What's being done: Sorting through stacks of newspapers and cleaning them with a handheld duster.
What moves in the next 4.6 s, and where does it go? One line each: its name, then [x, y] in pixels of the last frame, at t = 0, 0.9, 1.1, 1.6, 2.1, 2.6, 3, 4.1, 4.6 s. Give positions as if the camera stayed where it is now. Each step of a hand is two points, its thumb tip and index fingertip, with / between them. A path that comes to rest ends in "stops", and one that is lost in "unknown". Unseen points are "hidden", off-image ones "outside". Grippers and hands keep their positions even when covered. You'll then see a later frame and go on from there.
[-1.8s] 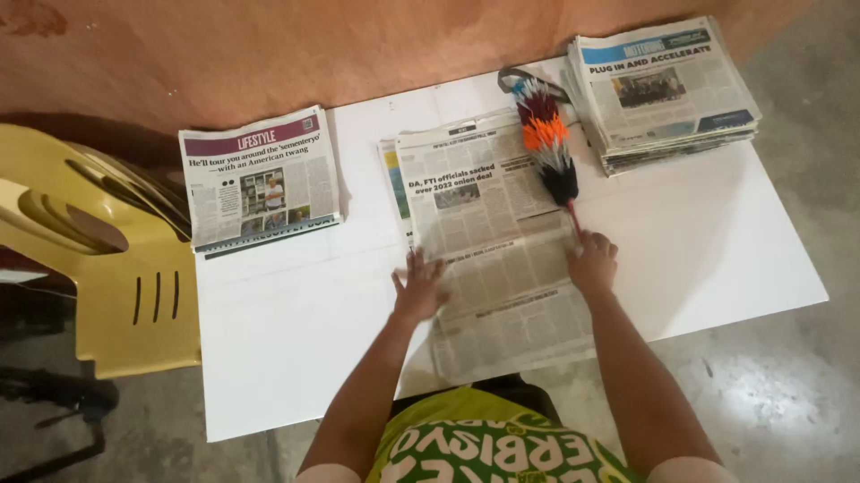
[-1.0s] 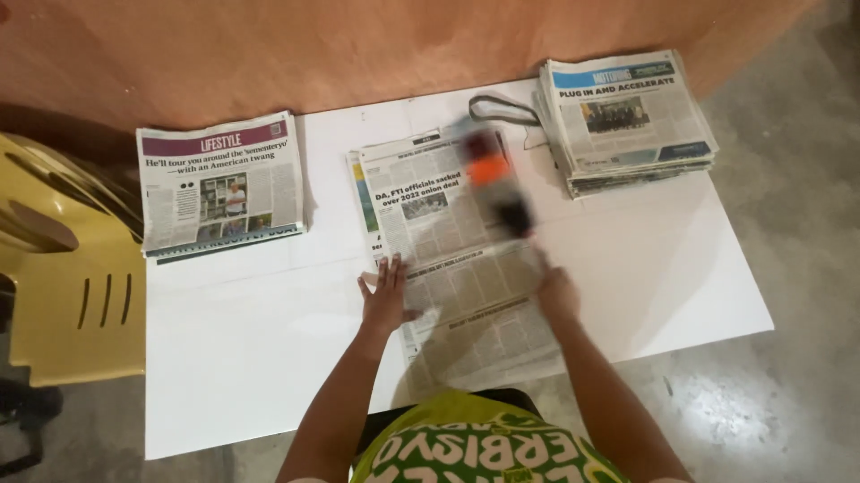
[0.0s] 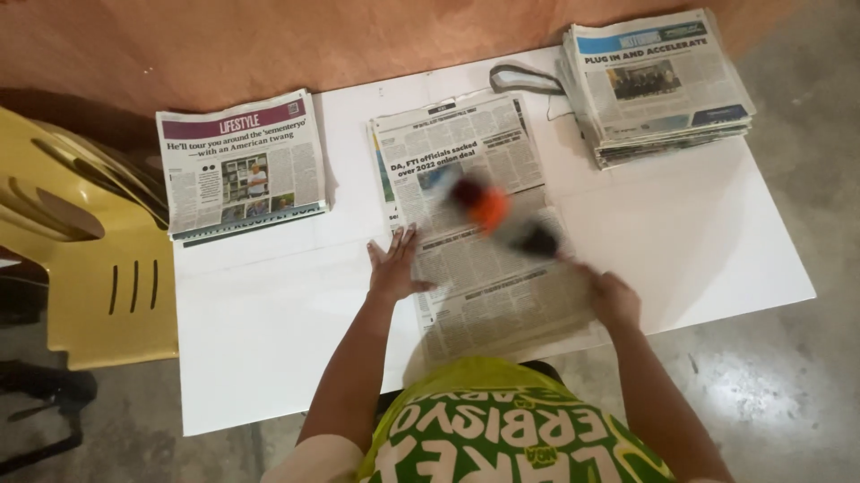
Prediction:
multicolored duster with red handle: [500, 215] [537, 150] [534, 148] [531, 75] [559, 77] [480, 149] [470, 129] [432, 164] [481, 142]
newspaper sheet headlined '5th conviction for Napoles': [476, 228] [476, 228] [476, 228] [467, 229] [400, 202] [314, 251] [328, 241] [438, 224] [463, 231]
left hand: [435, 287]/[420, 232] [432, 287]/[424, 239] [433, 285]/[424, 237] [524, 284]/[520, 228] [341, 219]/[338, 231] [287, 315]/[265, 315] [309, 303]/[303, 299] [405, 288]/[404, 288] [404, 300]/[400, 294]
right hand: [586, 282]/[587, 273] [565, 255]/[571, 263] [548, 266]/[563, 265] [525, 241]/[539, 249] [545, 223]/[527, 237] [524, 252]/[516, 249] [522, 248]/[516, 240] [533, 256]/[527, 248] [543, 243]/[538, 231]

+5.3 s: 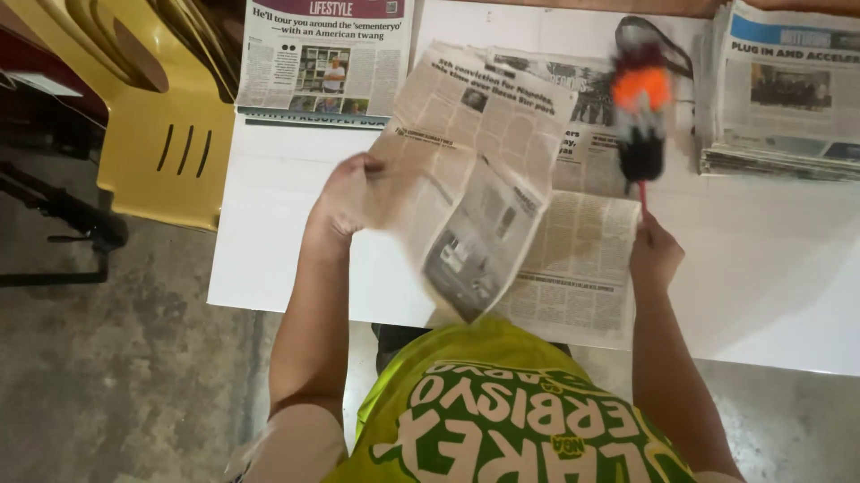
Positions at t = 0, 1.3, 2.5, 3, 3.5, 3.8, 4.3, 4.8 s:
multicolored duster with red handle: [641, 107] [613, 112] stops
newspaper sheet headlined '5th conviction for Napoles': [464, 174] [490, 190] [518, 177] [513, 188] [502, 206] [508, 204] [388, 147] [364, 138]
left hand: [372, 163]/[384, 168] [459, 198]/[468, 185] [449, 174]/[437, 165] [444, 187]/[439, 182] [464, 174]/[455, 171] [536, 159]/[528, 156] [335, 29]/[326, 12] [395, 216]/[381, 166]
right hand: [638, 226]/[644, 216] [618, 231]/[626, 218] [554, 204]/[571, 208] [566, 211]/[573, 213] [578, 200]/[598, 190] [508, 190]/[557, 134] [475, 249]/[477, 250] [467, 248]/[463, 254]

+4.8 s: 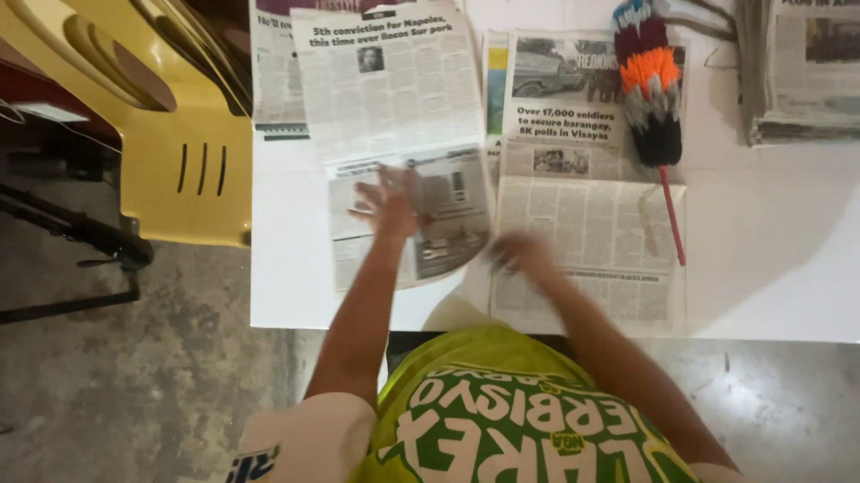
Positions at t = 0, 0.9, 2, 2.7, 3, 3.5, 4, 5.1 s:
multicolored duster with red handle: [652, 87] [728, 112] [726, 137] [745, 127] [745, 127] [745, 127] [720, 117] [710, 125]
newspaper sheet headlined '5th conviction for Napoles': [400, 150] [416, 170] stops
newspaper section headlined 'Over 17,000 soldiers': [589, 181] [589, 181] [597, 160] [553, 181] [521, 196] hidden hidden hidden
blue Property newspaper section: hidden hidden hidden hidden [609, 95] [546, 156] [548, 155] [542, 162]
left hand: [427, 218]/[408, 168] [524, 232]/[529, 178] [529, 172]/[491, 161] [691, 65]/[692, 49] [671, 178]/[665, 174] [601, 205]/[603, 199] [624, 180]/[612, 163] [583, 292]/[589, 262]
right hand: [506, 245]/[501, 250] [698, 234]/[704, 211] [688, 242]/[686, 232] [660, 231]/[677, 216] [685, 185]/[644, 173] [633, 183]/[614, 185] [681, 223]/[685, 215] [696, 234]/[697, 225]

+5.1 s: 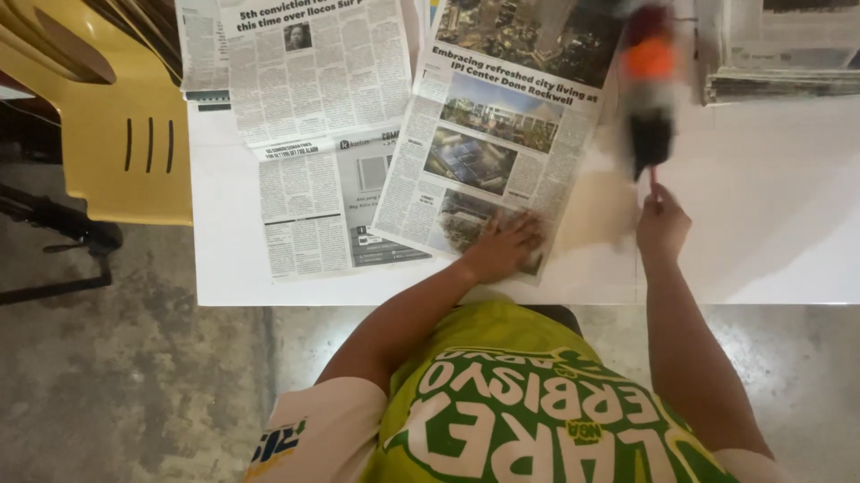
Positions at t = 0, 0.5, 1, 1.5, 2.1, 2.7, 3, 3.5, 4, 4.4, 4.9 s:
multicolored duster with red handle: [649, 81] [643, 90] [655, 82] [661, 78] [720, 58] [741, 57] [695, 80] [750, 59] [527, 103] [668, 57] [708, 82]
blue Property newspaper section: [494, 127] [495, 117] [496, 116] [491, 118] [514, 118] [541, 125] [393, 100] [507, 128] [517, 142] [515, 136] [518, 142]
left hand: [537, 261]/[544, 231] [515, 184]/[514, 159] [510, 211]/[496, 188] [519, 202]/[504, 186] [537, 204]/[545, 189] [525, 149]/[523, 137] [260, 93]/[263, 58] [375, 198]/[353, 181] [396, 223]/[397, 208] [480, 280]/[507, 266] [503, 283]/[517, 278]
right hand: [650, 199]/[651, 189] [563, 187]/[588, 188] [579, 171]/[588, 181] [574, 161]/[594, 164] [602, 155]/[633, 164] [633, 154]/[638, 164] [609, 185]/[626, 186] [663, 169]/[665, 160] [607, 182]/[600, 180] [665, 163]/[659, 162] [672, 195]/[659, 186]

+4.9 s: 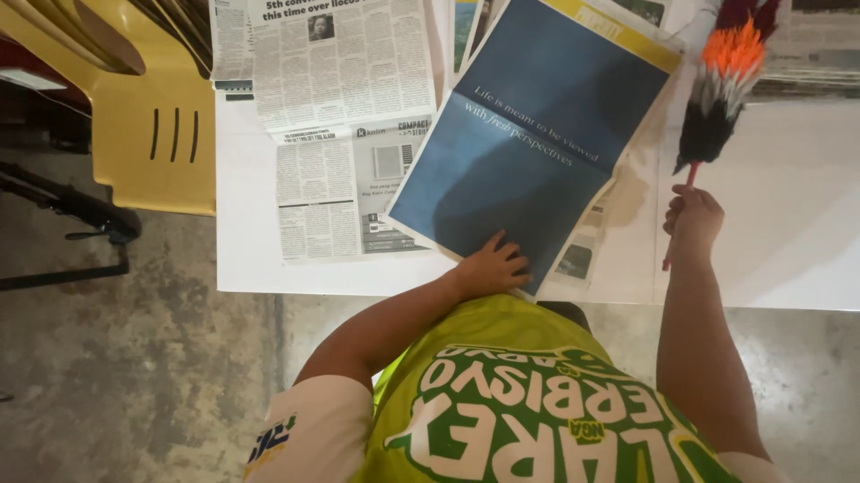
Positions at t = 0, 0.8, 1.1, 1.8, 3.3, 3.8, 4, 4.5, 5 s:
multicolored duster with red handle: [726, 72] [684, 57] [724, 18] [736, 25] [615, 15] [578, 12] [573, 18] [660, 53] [691, 65]
newspaper sheet headlined '5th conviction for Napoles': [349, 126] [349, 126] [349, 126] [349, 126] [349, 126] [349, 126] [349, 126] [349, 126] [269, 119]
blue Property newspaper section: [531, 138] [531, 135] [537, 134] [543, 125] [473, 117] [476, 117] [477, 119] [481, 116] [484, 114]
left hand: [511, 280]/[526, 276] [536, 249]/[529, 248] [539, 242]/[536, 244] [433, 162]/[439, 157] [317, 241]/[306, 230] [325, 235]/[314, 236] [314, 228]/[311, 230] [319, 237]/[313, 234] [297, 200]/[291, 207]
right hand: [687, 194]/[673, 185] [624, 159]/[631, 164] [621, 141]/[650, 139] [641, 154]/[651, 155] [587, 155]/[599, 131] [599, 142]/[600, 112] [579, 166]/[585, 136] [668, 194]/[667, 182] [656, 188]/[696, 164]

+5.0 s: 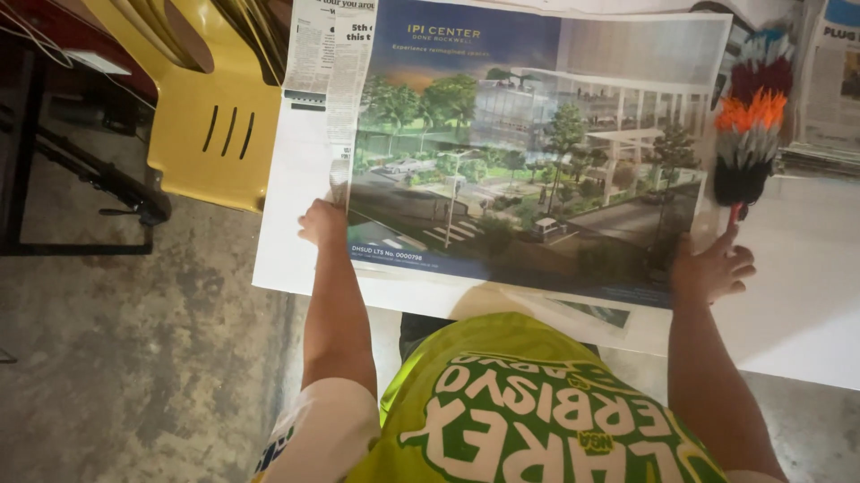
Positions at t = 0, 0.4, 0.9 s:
newspaper sheet headlined '5th conviction for Napoles': [341, 127] [240, 123] [564, 105]
blue Property newspaper section: [531, 148] [520, 155] [530, 235]
left hand: [338, 205]/[331, 211] [133, 69]/[136, 65] [444, 46]/[441, 12]
right hand: [694, 240]/[737, 222] [659, 231]/[657, 206] [666, 149]/[718, 110]

